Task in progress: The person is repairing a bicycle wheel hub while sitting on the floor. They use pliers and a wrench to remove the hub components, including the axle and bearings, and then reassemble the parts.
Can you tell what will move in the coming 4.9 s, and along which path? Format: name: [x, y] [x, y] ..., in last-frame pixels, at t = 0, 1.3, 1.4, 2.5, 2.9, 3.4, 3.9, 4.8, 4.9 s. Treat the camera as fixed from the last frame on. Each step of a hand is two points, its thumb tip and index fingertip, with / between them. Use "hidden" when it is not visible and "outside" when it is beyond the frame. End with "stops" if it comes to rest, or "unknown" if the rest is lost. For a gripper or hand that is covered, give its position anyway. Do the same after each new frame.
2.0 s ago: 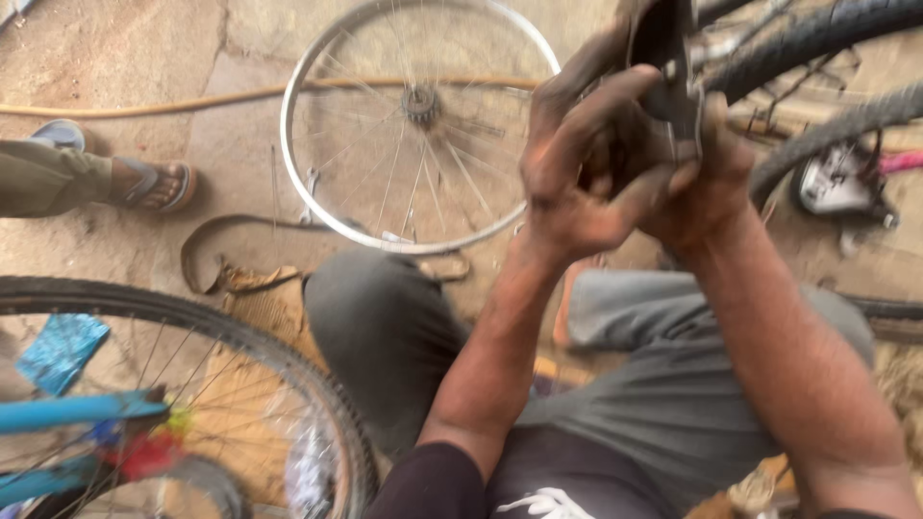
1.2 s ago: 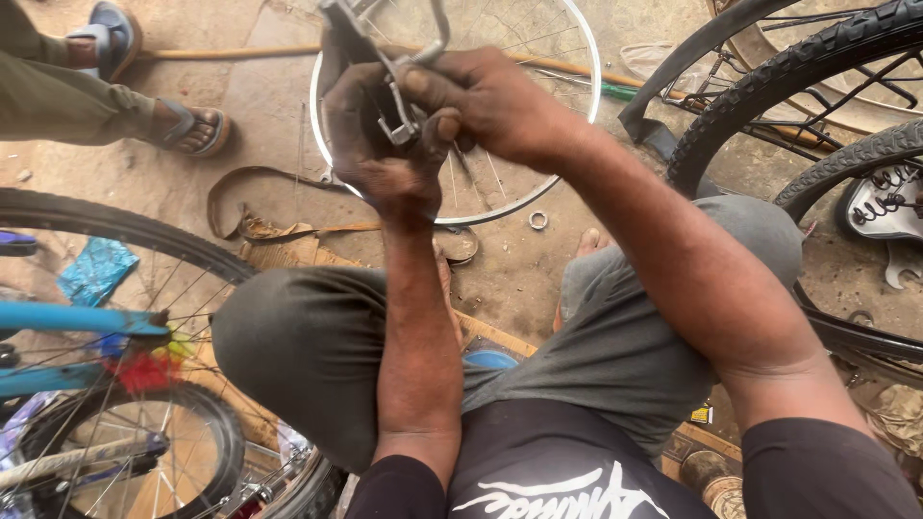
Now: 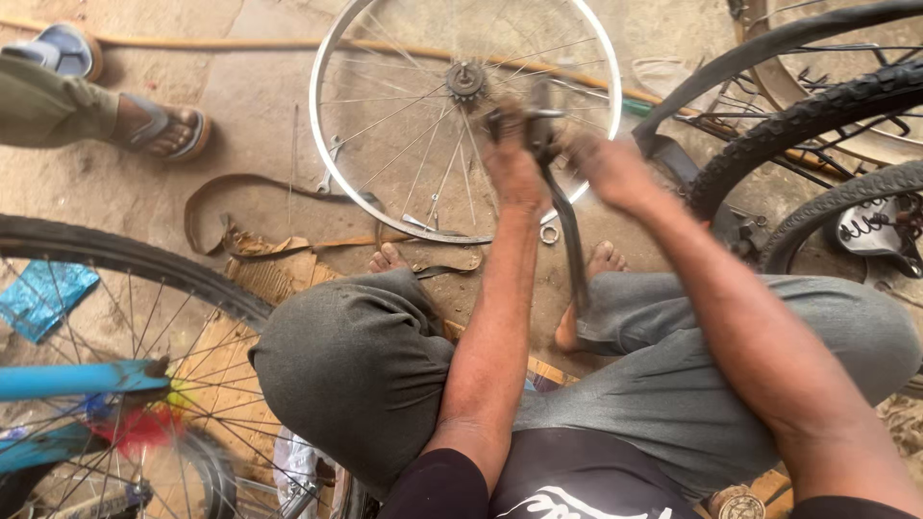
bare spoked bicycle wheel: [464, 94] [466, 115] [471, 111] [485, 116] [480, 114] [480, 116] [476, 114] stops
long-handled metal freewheel wrench: [548, 166] [564, 138] [555, 145] [528, 158] [530, 148] [529, 145] [534, 140] [527, 148] [525, 145]
left hand: [508, 100]/[522, 107] [512, 236]/[503, 235] [513, 240]/[508, 237] [482, 148]/[489, 159] [492, 150]/[488, 160] [494, 151]/[487, 160] [491, 150]/[485, 156] [479, 149]/[477, 154] [479, 149]/[476, 152]
right hand: [569, 132]/[579, 161] [581, 184]/[600, 172] [572, 189]/[590, 171] [540, 189]/[551, 187] [549, 173]/[564, 164] [555, 164]/[565, 151] [561, 165]/[582, 153] [540, 175]/[559, 169] [537, 168]/[557, 162]

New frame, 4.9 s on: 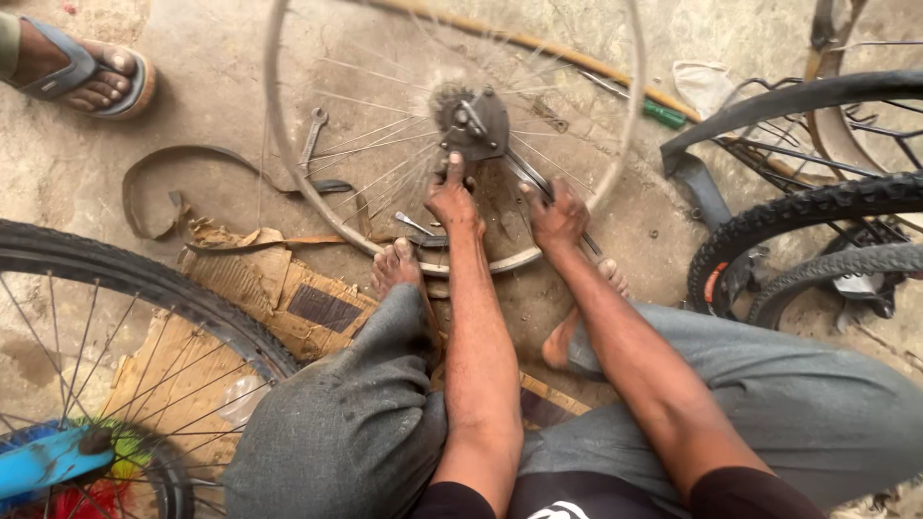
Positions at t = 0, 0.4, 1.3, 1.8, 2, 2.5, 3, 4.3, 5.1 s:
bare spoked bicycle wheel: [454, 105] [453, 108] [441, 113] [444, 104] [443, 107] [442, 104] [439, 101] stops
long-handled metal freewheel wrench: [512, 159] [515, 147] [494, 151] [514, 141] [509, 140] [511, 140] [503, 137] [500, 139] [490, 135]
right hand: [524, 188]/[546, 182] [535, 172]/[555, 168] [488, 132]/[447, 120] [460, 158]/[468, 151] [467, 160]/[460, 139] [471, 171]/[484, 178] [505, 138]/[518, 121] [537, 172]/[555, 164] [487, 113]/[491, 113]

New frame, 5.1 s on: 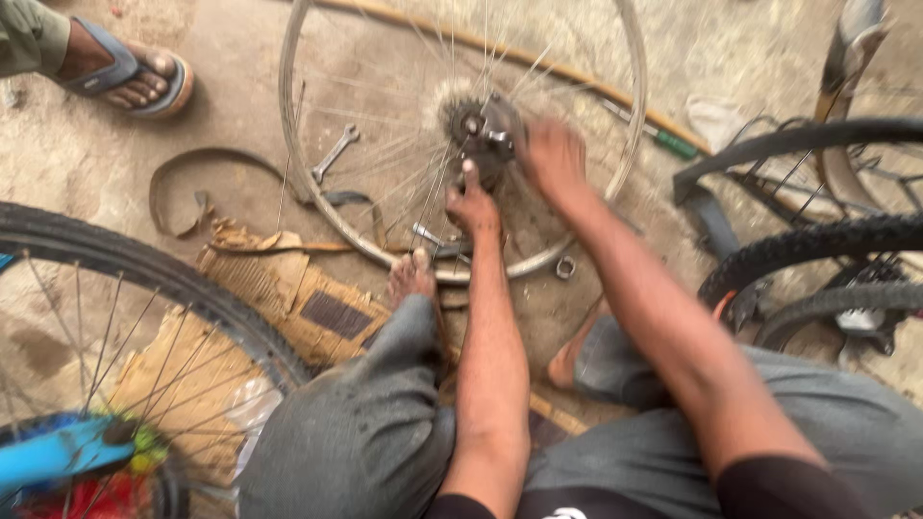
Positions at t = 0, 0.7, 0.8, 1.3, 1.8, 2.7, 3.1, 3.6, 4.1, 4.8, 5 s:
bare spoked bicycle wheel: [463, 115] [458, 111] [457, 112] [468, 112] [471, 112] [474, 116] [546, 131] [628, 142] [773, 182] [829, 275] [838, 308]
long-handled metal freewheel wrench: [516, 153] [528, 150] [526, 152] [517, 149] [539, 157] [538, 161] [592, 151] [594, 143] [711, 186] [835, 344] [621, 189]
left hand: [471, 162]/[467, 178] [451, 175]/[464, 178] [445, 172]/[463, 184] [459, 163]/[471, 183] [468, 161]/[476, 183] [358, 235]/[361, 241] [438, 283]/[423, 268] [693, 484]/[649, 385] [824, 425]/[786, 351] [770, 396]/[746, 388] [778, 437]/[747, 429]
right hand: [519, 132]/[521, 132] [466, 149]/[461, 137] [469, 134]/[472, 126] [504, 134]/[501, 107] [499, 138]/[523, 134] [566, 206]/[585, 200] [611, 221]/[614, 213] [589, 225]/[594, 217] [677, 266]/[683, 269] [765, 345]/[844, 304] [606, 291]/[644, 270]

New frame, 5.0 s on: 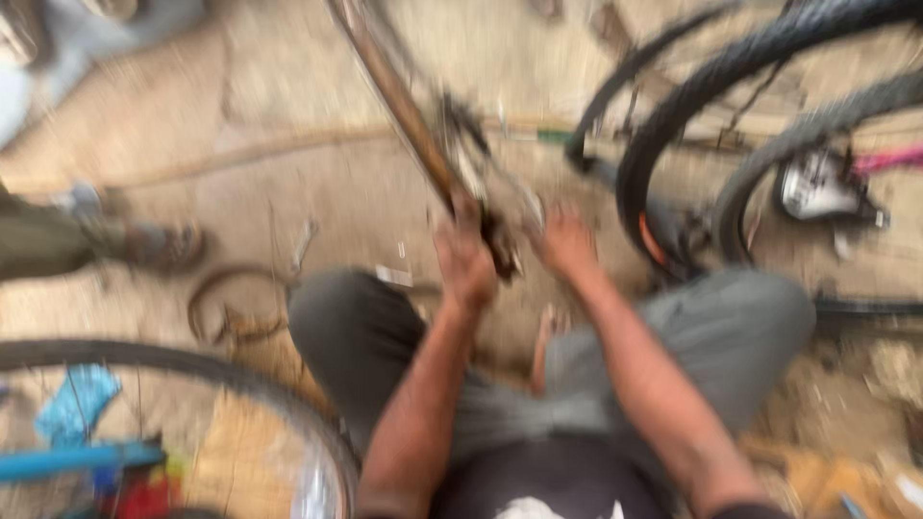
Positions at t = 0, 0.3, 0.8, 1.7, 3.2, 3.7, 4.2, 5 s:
bare spoked bicycle wheel: [425, 123] [436, 109] [401, 79] [430, 115] [431, 106] [408, 94] [448, 97] [474, 96]
long-handled metal freewheel wrench: [487, 159] [492, 162] [471, 150] [485, 161] [484, 157] [471, 132] [499, 135] [526, 134]
left hand: [458, 200]/[490, 220] [427, 181]/[465, 203] [382, 174]/[434, 195] [425, 202]/[466, 221] [404, 171]/[443, 195] [420, 148]/[434, 164] [460, 135]/[490, 161] [473, 119]/[501, 139]
right hand: [519, 231]/[550, 206] [511, 162]/[519, 120] [483, 147]/[483, 107] [518, 97]/[520, 85] [471, 99]/[472, 87] [523, 158]/[565, 105] [619, 146]/[682, 82] [572, 232]/[608, 203]

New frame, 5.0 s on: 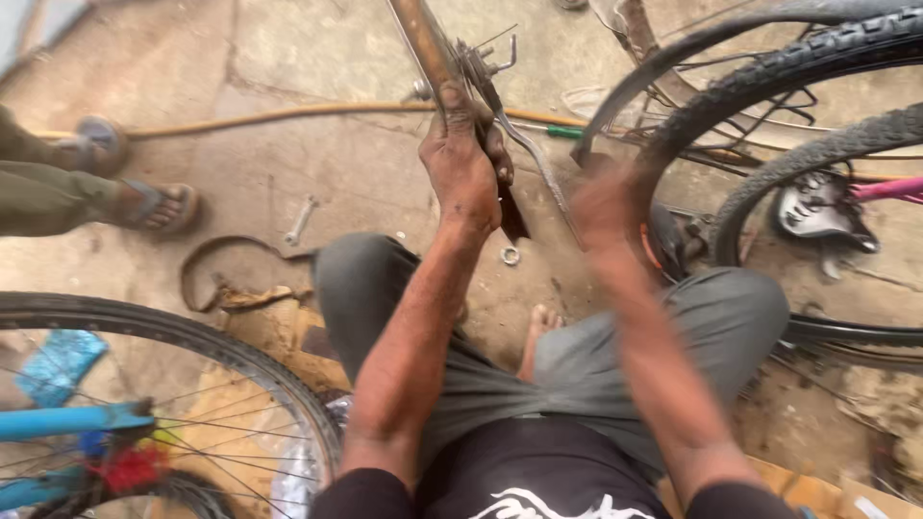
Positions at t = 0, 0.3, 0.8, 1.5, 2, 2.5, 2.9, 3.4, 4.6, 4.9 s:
bare spoked bicycle wheel: [453, 79] [448, 80] [433, 56] [397, 59] [441, 144] [466, 157] [497, 193] [502, 170] [524, 150] [514, 147]
long-handled metal freewheel wrench: [505, 123] [499, 127] [484, 98] [458, 108] [506, 118] [519, 109] [545, 147] [563, 128] [583, 117] [576, 119]
left hand: [450, 104]/[481, 126] [461, 95]/[466, 99] [454, 176]/[488, 185] [416, 149]/[448, 181] [363, 221]/[394, 254] [349, 228]/[388, 216] [447, 229]/[453, 224] [462, 257]/[476, 260] [402, 215]/[399, 224] [410, 220]/[408, 227]
right hand: [555, 222]/[591, 195] [529, 192]/[548, 175] [514, 177]/[534, 154] [489, 194]/[504, 190] [520, 55]/[524, 61] [540, 15]/[539, 43] [583, 46]/[574, 86] [611, 26]/[596, 71] [642, 38]/[617, 73] [640, 36]/[615, 74]

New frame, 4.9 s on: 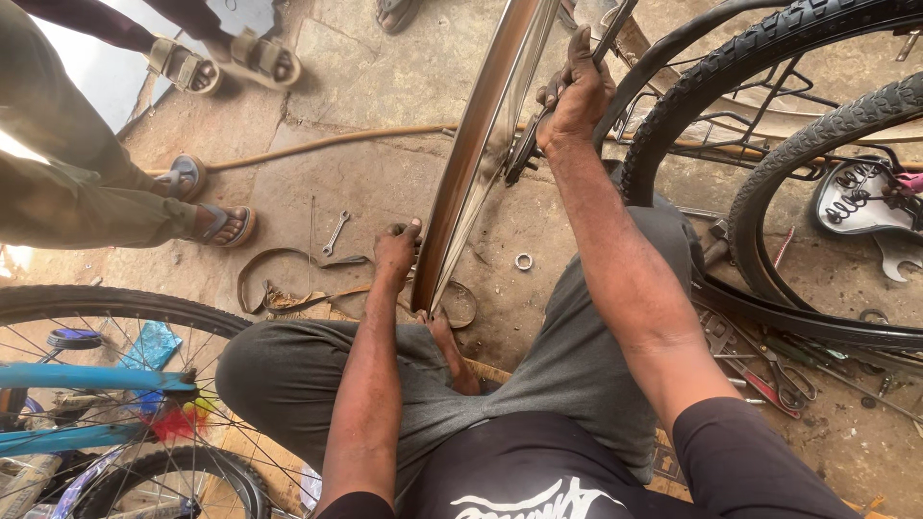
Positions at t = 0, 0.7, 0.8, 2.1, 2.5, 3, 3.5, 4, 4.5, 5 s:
bare spoked bicycle wheel: [485, 144] [502, 160] [495, 169] [457, 153] [455, 151] [390, 162] [399, 161] [406, 157] [412, 159] [405, 156]
long-handled metal freewheel wrench: [539, 118] [547, 121] [542, 128] [534, 120] [535, 119] [470, 143] [449, 155] [452, 153] [452, 156] [445, 146]
left hand: [417, 221]/[417, 229] [364, 183]/[391, 192] [383, 195]/[393, 209] [395, 143]/[374, 135] [388, 146]/[369, 143] [279, 158]/[264, 123] [316, 154]/[287, 117] [324, 153]/[289, 111] [332, 153]/[296, 110] [323, 143]/[286, 99]
right hand: [585, 38]/[575, 76] [569, 48]/[565, 84] [569, 51]/[566, 87] [589, 47]/[576, 71] [593, 52]/[574, 72] [484, 98]/[482, 104] [478, 87]/[492, 68] [473, 75]/[494, 62] [475, 76]/[490, 55] [479, 53]/[479, 57]

